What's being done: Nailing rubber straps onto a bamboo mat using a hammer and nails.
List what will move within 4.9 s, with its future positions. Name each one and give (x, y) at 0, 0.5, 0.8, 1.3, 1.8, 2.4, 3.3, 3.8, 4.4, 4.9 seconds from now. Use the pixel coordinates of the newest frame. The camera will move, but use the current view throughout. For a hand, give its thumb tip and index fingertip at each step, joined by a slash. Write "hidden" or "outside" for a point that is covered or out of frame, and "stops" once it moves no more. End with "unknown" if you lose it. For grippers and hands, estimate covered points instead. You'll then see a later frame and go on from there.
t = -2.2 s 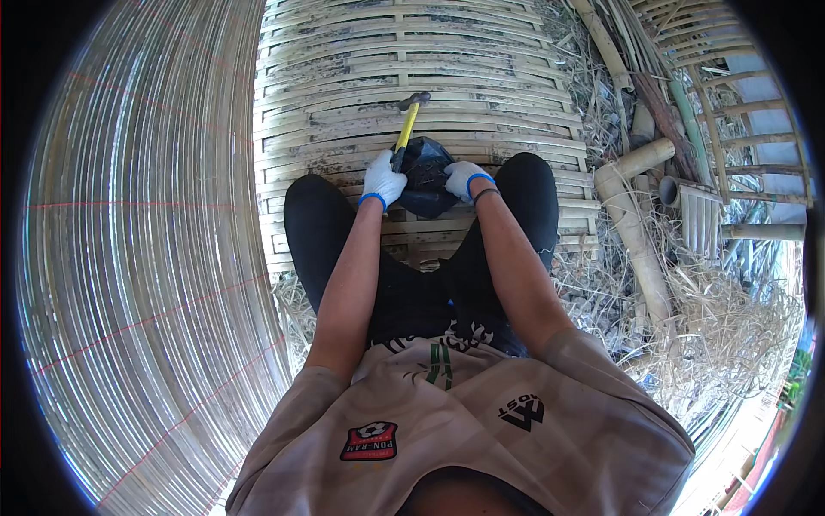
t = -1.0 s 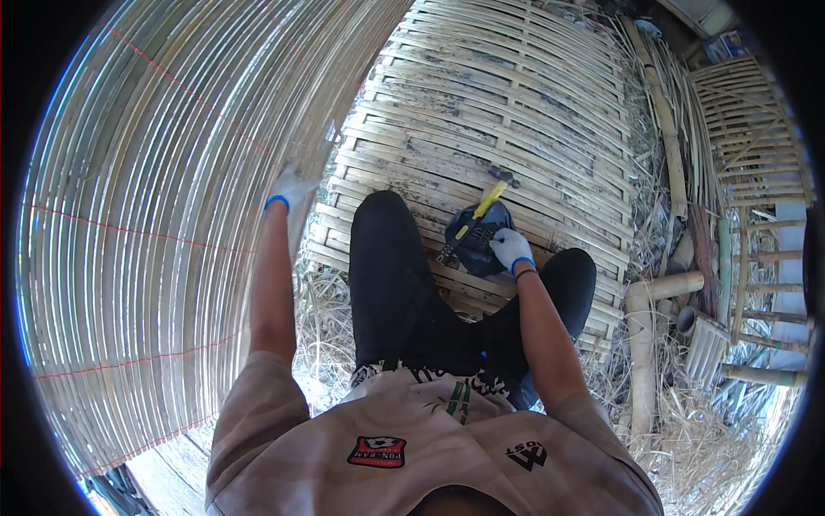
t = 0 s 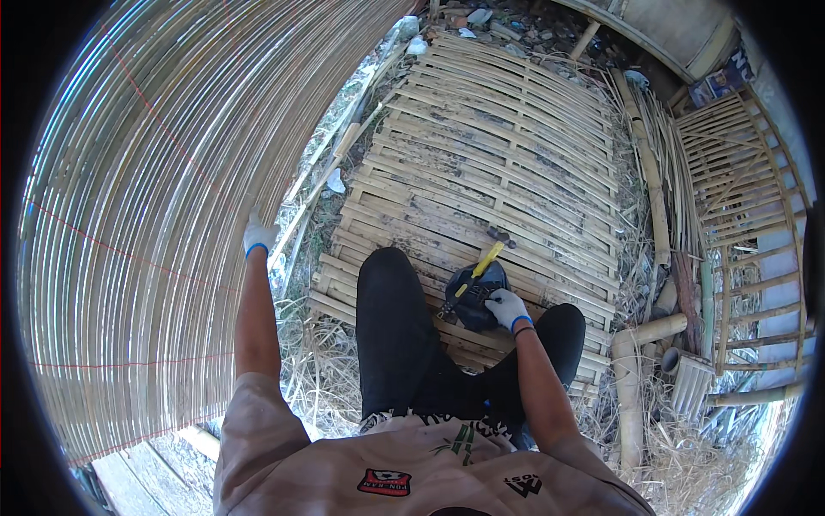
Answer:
hanging bamboo slat blind: (155, 219) (156, 223) (210, 165) (284, 76) stops
left hand: (276, 226)/(254, 203) (288, 234)/(269, 210) (306, 248)/(293, 234) (468, 301)/(459, 268) (456, 300)/(453, 277) (454, 302)/(452, 278) (461, 302)/(456, 281) (466, 302)/(457, 278) (462, 302)/(449, 282) (455, 307)/(445, 292)
right hand: (485, 302)/(491, 297) (483, 301)/(489, 295) (478, 293)/(487, 287) (467, 320)/(474, 305) (467, 308)/(473, 305) (465, 307)/(472, 304) (470, 308)/(478, 306) stops

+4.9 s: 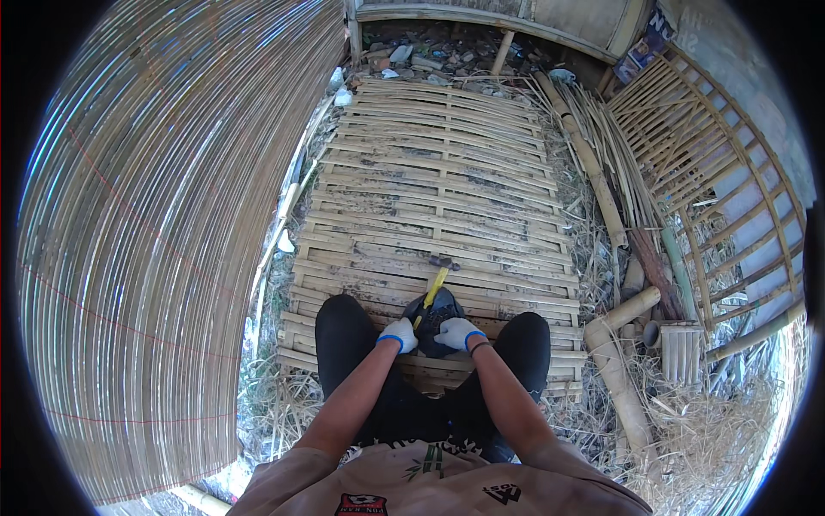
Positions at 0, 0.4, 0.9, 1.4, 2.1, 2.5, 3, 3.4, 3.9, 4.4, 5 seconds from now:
yellow-handled hammer: (432, 294) (431, 287) (428, 287) (423, 289) (424, 286) (424, 286) (423, 287) (426, 287) (426, 286) (426, 288) (389, 265)
left hand: (418, 340)/(406, 327) (421, 321)/(406, 325) (418, 321)/(404, 321) (414, 321)/(402, 322) (414, 322)/(399, 322) (415, 323)/(400, 324) (415, 322)/(401, 327) (417, 322)/(403, 328) (417, 321)/(403, 327) (417, 322)/(403, 328) (399, 297)/(389, 307)

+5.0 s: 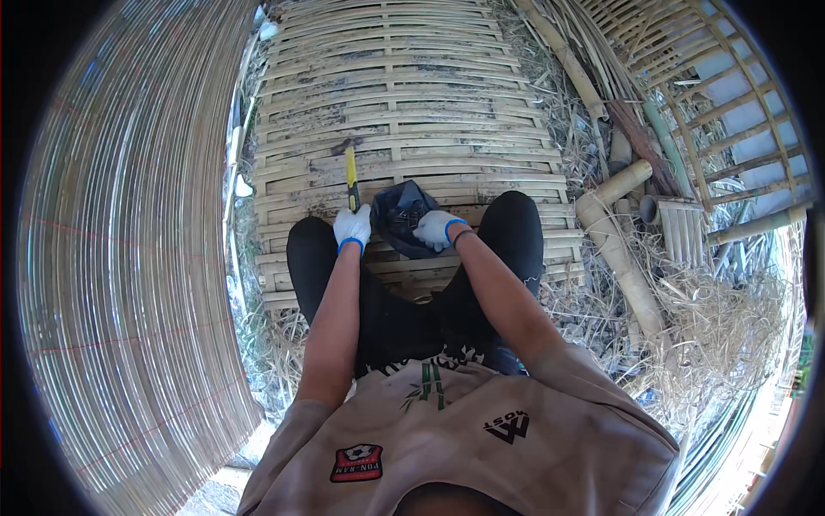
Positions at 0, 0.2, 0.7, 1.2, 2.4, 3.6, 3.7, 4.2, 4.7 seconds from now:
yellow-handled hammer: (351, 174) (365, 175) stops
black plastic bag of nails: (406, 219) (409, 217) (415, 215) (409, 212) (408, 214) (413, 213) (417, 214) (406, 214) (419, 207)
left hand: (368, 203)/(361, 217) (374, 208)/(362, 218) (390, 216)/(382, 206) (402, 228)/(383, 181) (402, 245)/(406, 213) (399, 247)/(408, 232) (401, 243)/(408, 229) (395, 240)/(398, 236) (397, 220)/(408, 207)
right hand: (415, 239)/(424, 245) (435, 221)/(437, 220) (438, 207)/(438, 194) (425, 202)/(424, 186) (425, 232)/(417, 219) (432, 219)/(428, 206) (428, 211)/(429, 193) (409, 248)/(413, 217) (408, 230)/(415, 222)

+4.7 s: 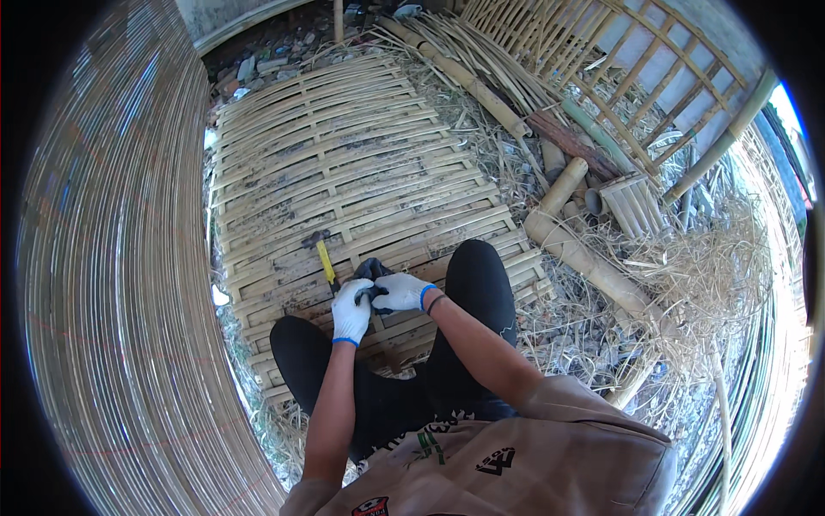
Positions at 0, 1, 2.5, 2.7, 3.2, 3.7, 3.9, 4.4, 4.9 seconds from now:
black plastic bag of nails: (374, 283) (481, 147) (478, 118) stops
left hand: (362, 298)/(368, 284) (347, 342)/(339, 330) (356, 380)/(349, 383) (359, 379)/(351, 381) (320, 372)/(341, 385) (343, 353)/(342, 369) (352, 318)/(356, 335) (356, 297)/(325, 307) (373, 303)/(330, 295)
right hand: (374, 304)/(380, 294) (487, 134)/(491, 131) (503, 323)/(498, 319) (506, 318)/(502, 315) (503, 307)/(499, 312) (490, 314)/(492, 313) (521, 318)/(528, 314) (508, 322)/(517, 311) (518, 303)/(518, 319)

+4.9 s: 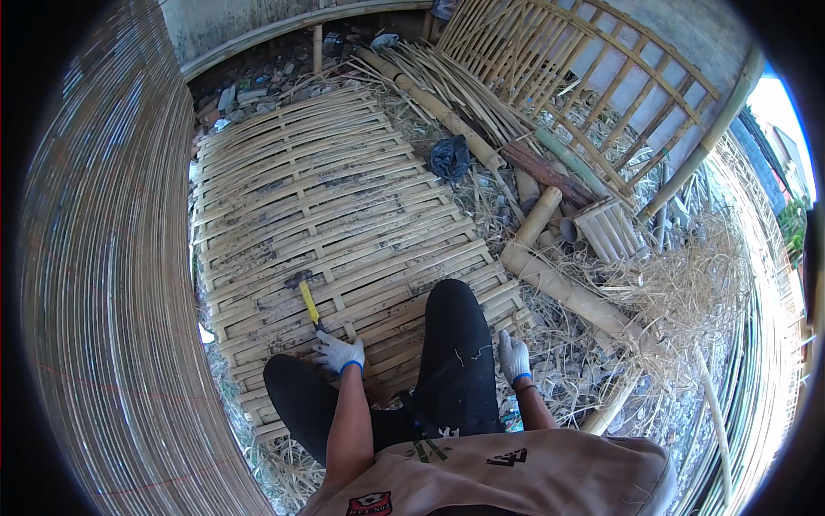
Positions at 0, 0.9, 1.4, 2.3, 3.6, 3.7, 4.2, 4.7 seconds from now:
left hand: (358, 339)/(316, 332) (407, 303)/(430, 283) (416, 319)/(428, 291) (444, 316)/(444, 297) (446, 328)/(432, 317) (436, 326)/(425, 318) (398, 348)/(364, 311) (394, 348)/(363, 313)
right hand: (500, 333)/(500, 348) (421, 302)/(433, 262) (424, 289)/(435, 258) (429, 289)/(434, 278) (434, 292)/(425, 294) (447, 287)/(440, 287) (463, 305)/(485, 286) (461, 310)/(482, 289)

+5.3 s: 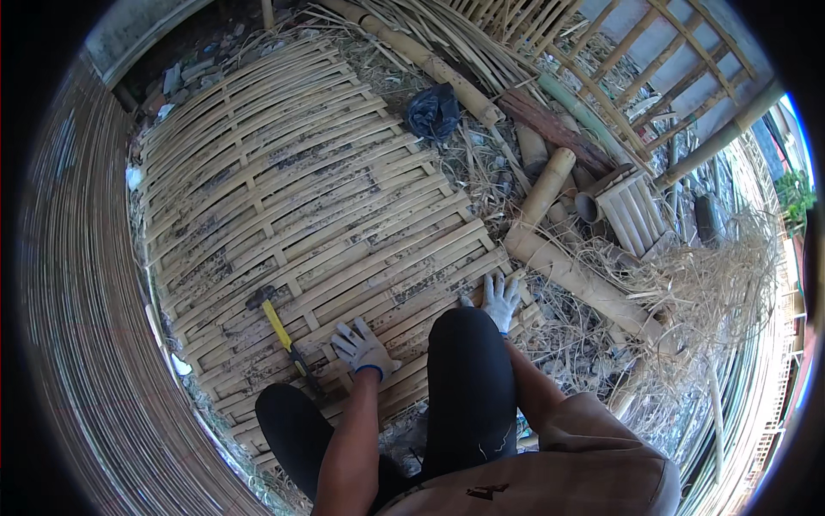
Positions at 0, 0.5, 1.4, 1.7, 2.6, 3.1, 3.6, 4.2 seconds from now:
left hand: (402, 361)/(355, 320) (406, 364)/(361, 325) (373, 360)/(358, 335) (376, 363)/(360, 335) (414, 368)/(364, 323) outside (402, 508)/(398, 505) (665, 291)/(653, 297)
right hand: (467, 299)/(491, 272) (414, 232)/(430, 203) (383, 158)/(401, 135) (357, 176)/(369, 148) (449, 294)/(456, 260) (536, 474)/(541, 467) (626, 426)/(626, 435) (636, 324)/(626, 337)

